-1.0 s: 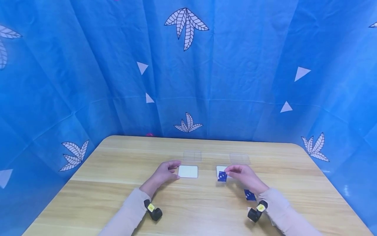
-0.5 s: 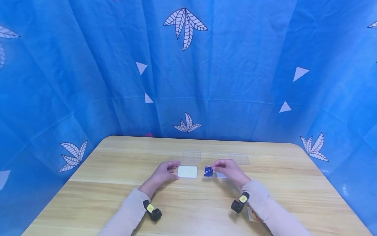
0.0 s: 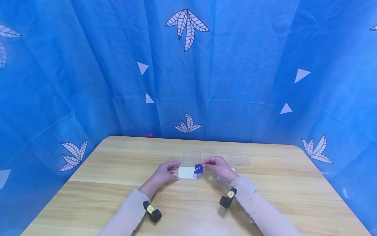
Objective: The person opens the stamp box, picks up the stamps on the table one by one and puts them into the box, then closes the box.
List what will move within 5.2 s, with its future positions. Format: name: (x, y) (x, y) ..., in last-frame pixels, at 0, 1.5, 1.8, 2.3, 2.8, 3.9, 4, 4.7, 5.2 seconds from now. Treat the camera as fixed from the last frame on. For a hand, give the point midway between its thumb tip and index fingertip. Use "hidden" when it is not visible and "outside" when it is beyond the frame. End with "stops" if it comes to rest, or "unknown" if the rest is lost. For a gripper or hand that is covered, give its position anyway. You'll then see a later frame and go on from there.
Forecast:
blue stamp: (199, 169) (184, 171) stops
right hand: (200, 165) (185, 167) (184, 167) (184, 167) (184, 167) (185, 166) (185, 165) (197, 166) (208, 168)

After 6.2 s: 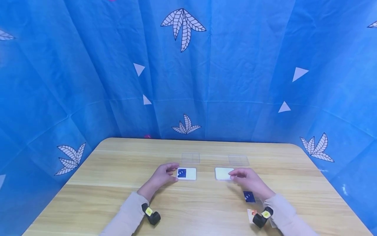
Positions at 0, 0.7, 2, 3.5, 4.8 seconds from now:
right hand: (228, 177) (243, 188) (249, 196) (249, 197) (246, 191)

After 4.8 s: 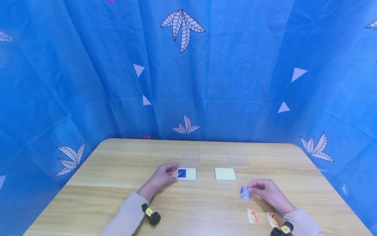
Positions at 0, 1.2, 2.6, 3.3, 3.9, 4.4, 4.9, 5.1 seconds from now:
blue stamp: (246, 193) (221, 178) (197, 169) (192, 171) stops
right hand: (246, 189) (224, 174) (199, 166) (193, 167) stops

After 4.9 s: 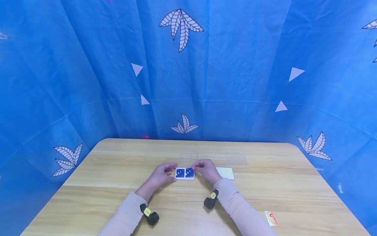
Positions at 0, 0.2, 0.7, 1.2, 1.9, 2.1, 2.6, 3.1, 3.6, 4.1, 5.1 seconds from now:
left hand: (174, 172) (174, 172) (174, 173) (174, 172) (174, 171) (174, 171) (175, 168) (182, 167) (195, 168) (207, 168) (215, 171)
right hand: (190, 168) (190, 168) (190, 168) (190, 168) (192, 165) (193, 164) (200, 161) (217, 163) (233, 171) (245, 183) (268, 201)

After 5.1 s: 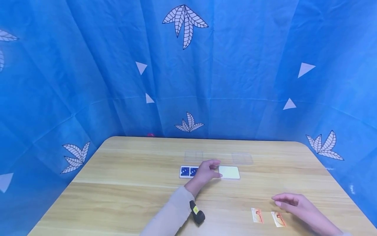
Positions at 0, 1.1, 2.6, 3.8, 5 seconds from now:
orange and cream stamp: (279, 219) (278, 219) (279, 219) (279, 221) (276, 212)
right hand: (274, 201) (281, 214) (277, 215) (277, 217) (277, 208)

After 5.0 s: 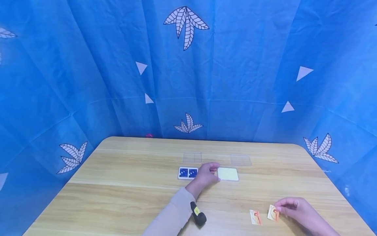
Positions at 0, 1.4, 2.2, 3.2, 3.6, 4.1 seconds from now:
orange and cream stamp: (273, 213) (243, 183) (230, 172) (225, 173) stops
right hand: (275, 209) (244, 179) (232, 168) (225, 168) stops

